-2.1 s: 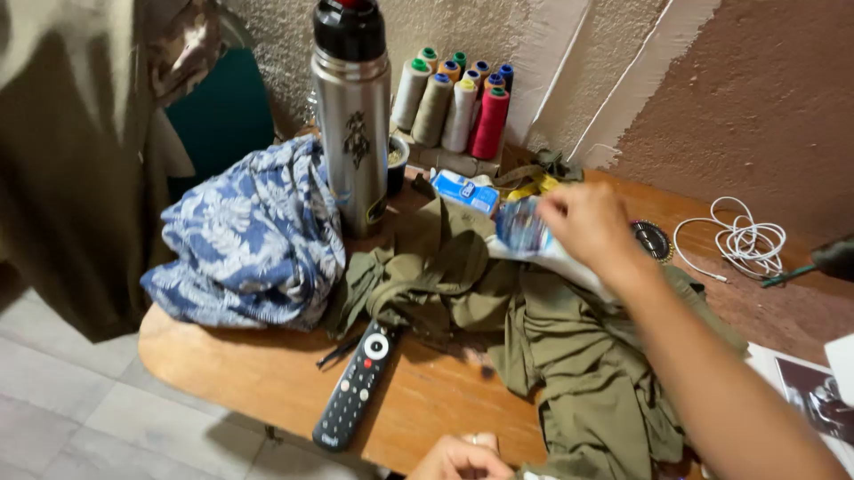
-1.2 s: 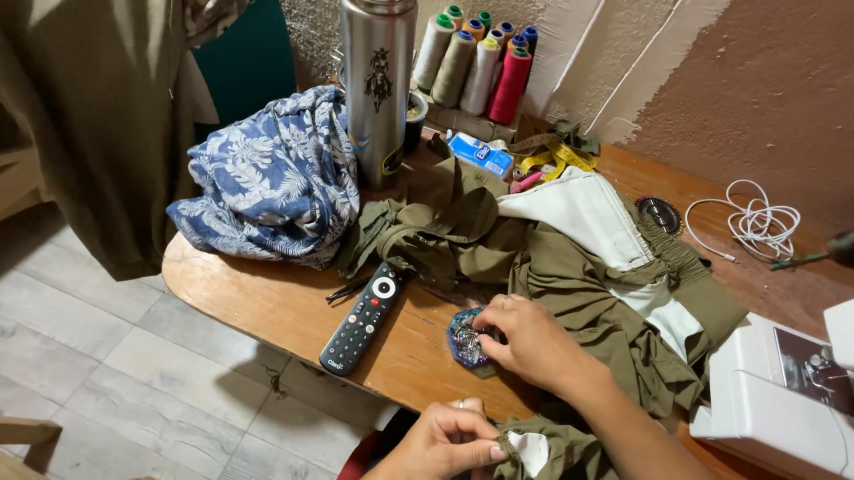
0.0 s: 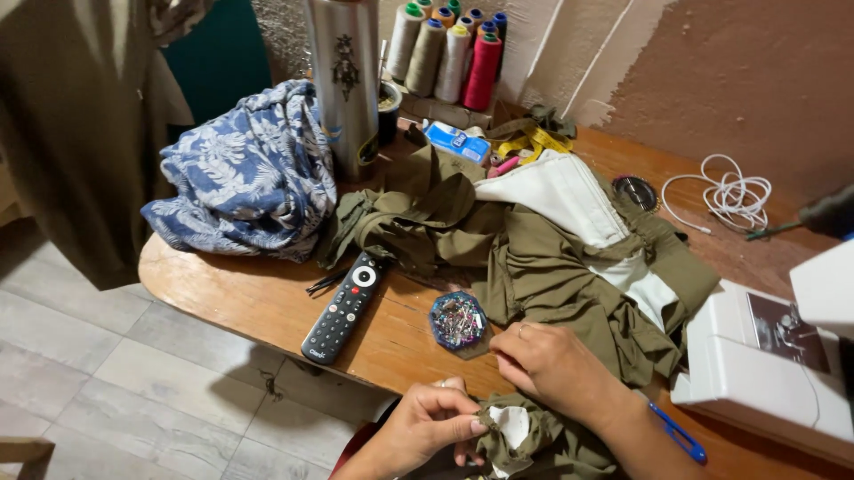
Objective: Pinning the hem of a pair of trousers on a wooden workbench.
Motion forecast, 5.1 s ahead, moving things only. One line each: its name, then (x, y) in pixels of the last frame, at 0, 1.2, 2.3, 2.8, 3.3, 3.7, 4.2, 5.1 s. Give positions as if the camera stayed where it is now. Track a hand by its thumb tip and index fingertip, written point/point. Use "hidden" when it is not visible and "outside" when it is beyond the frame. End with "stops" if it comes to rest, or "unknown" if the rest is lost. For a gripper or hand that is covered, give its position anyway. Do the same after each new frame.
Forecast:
left hand: (485, 427)/(486, 428) (503, 413)/(501, 423) (510, 433)/(509, 428) (509, 434)/(506, 430) (510, 432)/(507, 427) (511, 434)/(506, 427) (507, 424)/(508, 424) (508, 425)/(504, 427)
right hand: (500, 357)/(497, 350) (539, 412)/(536, 406) (538, 402)/(537, 398) (535, 402)/(533, 400) (534, 403)/(535, 397) (529, 404)/(530, 397) (530, 401)/(531, 392) (532, 395)/(528, 385)

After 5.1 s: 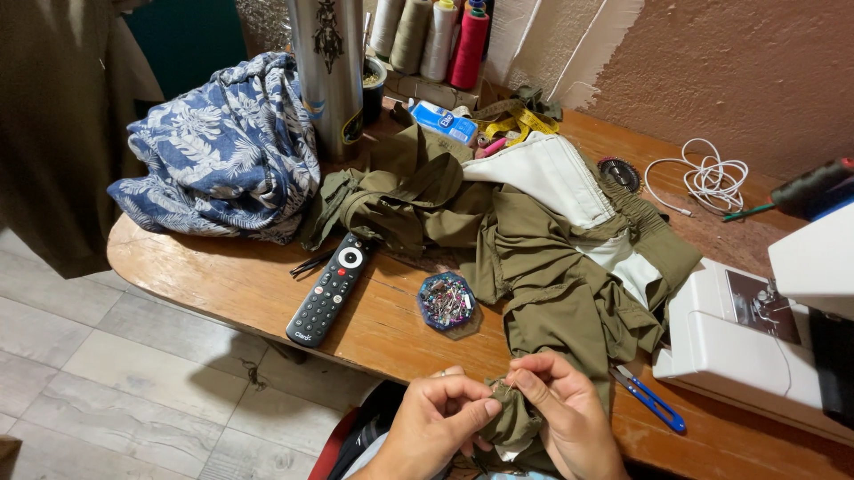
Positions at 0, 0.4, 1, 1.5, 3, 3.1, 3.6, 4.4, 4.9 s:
left hand: (499, 406)/(496, 409) (497, 407)/(488, 412) (498, 410)/(489, 410) (497, 408)/(492, 405) (493, 403)/(499, 395) (492, 403)/(501, 395) (480, 390)/(496, 393) (487, 382)/(491, 395) (488, 386)/(489, 400)
right hand: (522, 376)/(518, 367) (519, 382)/(520, 371) (509, 391)/(509, 385) (519, 382)/(517, 375) (521, 382)/(515, 345) (516, 386)/(509, 350) (513, 390)/(513, 372) (508, 389)/(510, 368) (504, 415)/(517, 397)

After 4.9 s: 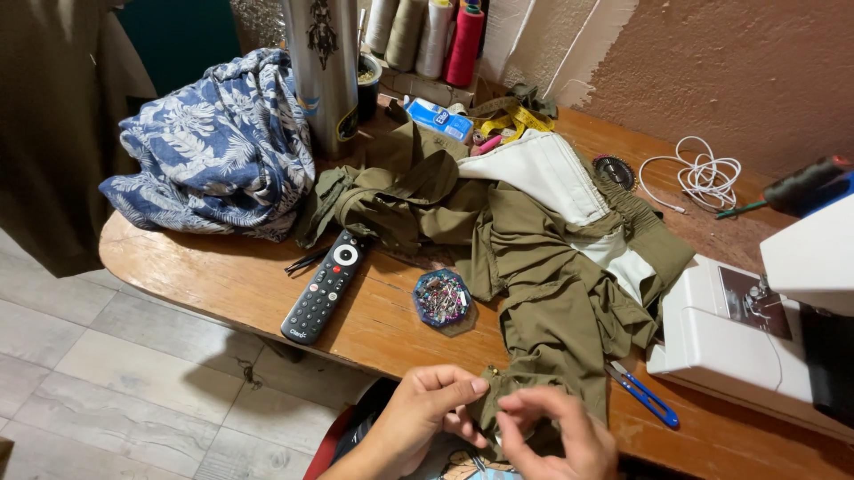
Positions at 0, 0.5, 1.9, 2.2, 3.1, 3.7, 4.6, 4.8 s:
left hand: (486, 384)/(487, 398) (487, 388)/(488, 403) (488, 395)/(476, 380) (486, 391)/(475, 376) (489, 400)/(479, 375) (494, 403)/(485, 379) (489, 401)/(475, 370) (492, 403)/(476, 371)
right hand: (502, 413)/(515, 395) (499, 407)/(513, 396) (514, 404)/(536, 399) (519, 403)/(536, 397) (505, 398)/(535, 398) (513, 401)/(539, 403) (498, 403)/(536, 410) (507, 402)/(538, 410)

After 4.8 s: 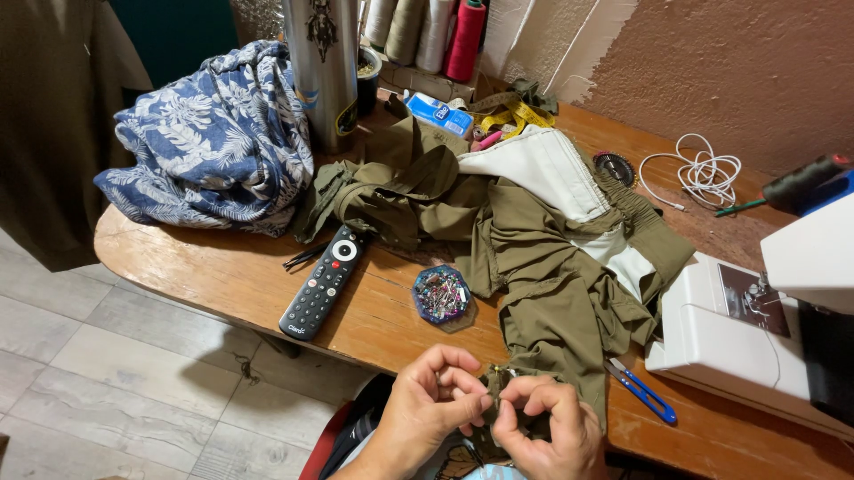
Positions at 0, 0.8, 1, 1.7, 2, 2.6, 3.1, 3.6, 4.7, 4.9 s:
left hand: (490, 401)/(474, 368) (487, 392)/(469, 367) (488, 393)/(471, 368) (479, 405)/(472, 369) (477, 393)/(470, 369) (488, 400)/(473, 367) (481, 392)/(467, 366) (480, 391)/(469, 366) (480, 397)/(470, 401) (474, 402)/(464, 409)
right hand: (504, 400)/(535, 408) (502, 395)/(540, 407) (503, 396)/(539, 407) (508, 401)/(542, 418) (501, 410)/(537, 419) (497, 402)/(536, 415) (507, 397)/(543, 410) (512, 400)/(541, 417) (496, 441)/(496, 433) (504, 449)/(495, 444)

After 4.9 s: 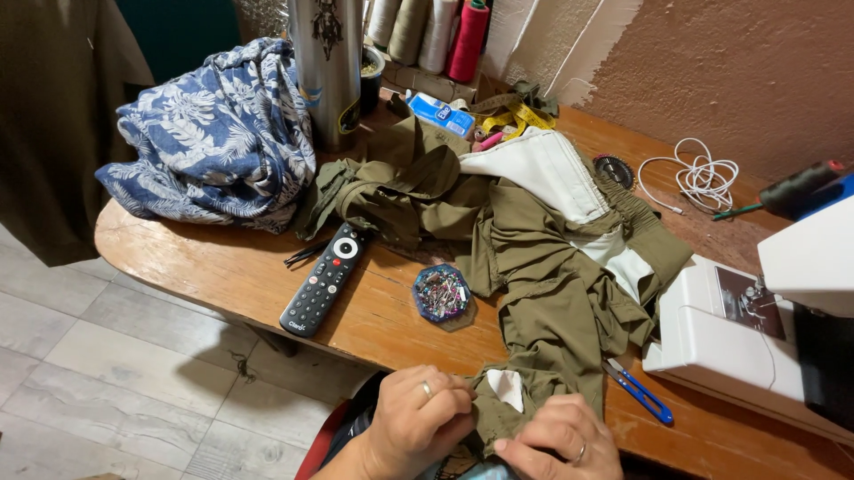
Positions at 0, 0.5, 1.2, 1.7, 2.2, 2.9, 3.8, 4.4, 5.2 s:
left hand: (474, 400)/(464, 406) (482, 440)/(465, 457) (481, 441)/(464, 450) (483, 444)/(467, 454) (486, 443)/(464, 454) (484, 444)/(463, 452) (488, 449)/(467, 458) stops
right hand: (504, 446)/(495, 441) (500, 455)/(498, 435) (490, 435)/(486, 429) (487, 433)/(493, 436) (525, 413)/(530, 422) (482, 425)/(487, 423) (485, 433)/(491, 435) (500, 421)/(506, 428) (509, 416)/(509, 427)

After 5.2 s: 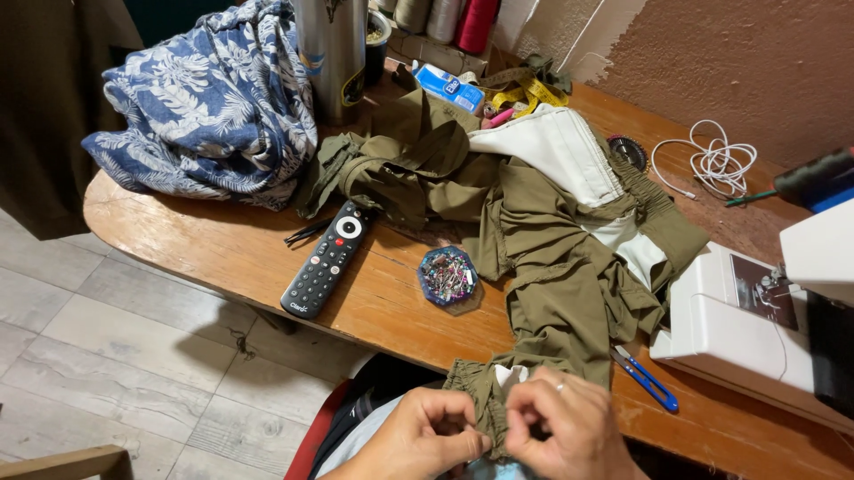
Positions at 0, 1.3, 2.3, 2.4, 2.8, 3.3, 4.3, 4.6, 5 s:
left hand: (495, 441)/(471, 446) (494, 435)/(470, 440) (488, 430)/(468, 438) (492, 427)/(473, 441) (497, 432)/(484, 433) (498, 437)/(464, 442) (497, 442)/(490, 433) (498, 443)/(495, 430) (497, 444)/(488, 436)
right hand: (520, 404)/(521, 415) (495, 413)/(503, 417) (588, 396)/(583, 400) (552, 408)/(554, 410) (504, 404)/(503, 403) (500, 407)/(503, 410) (515, 387)/(515, 390) (505, 401)/(506, 396) (522, 386)/(522, 390)

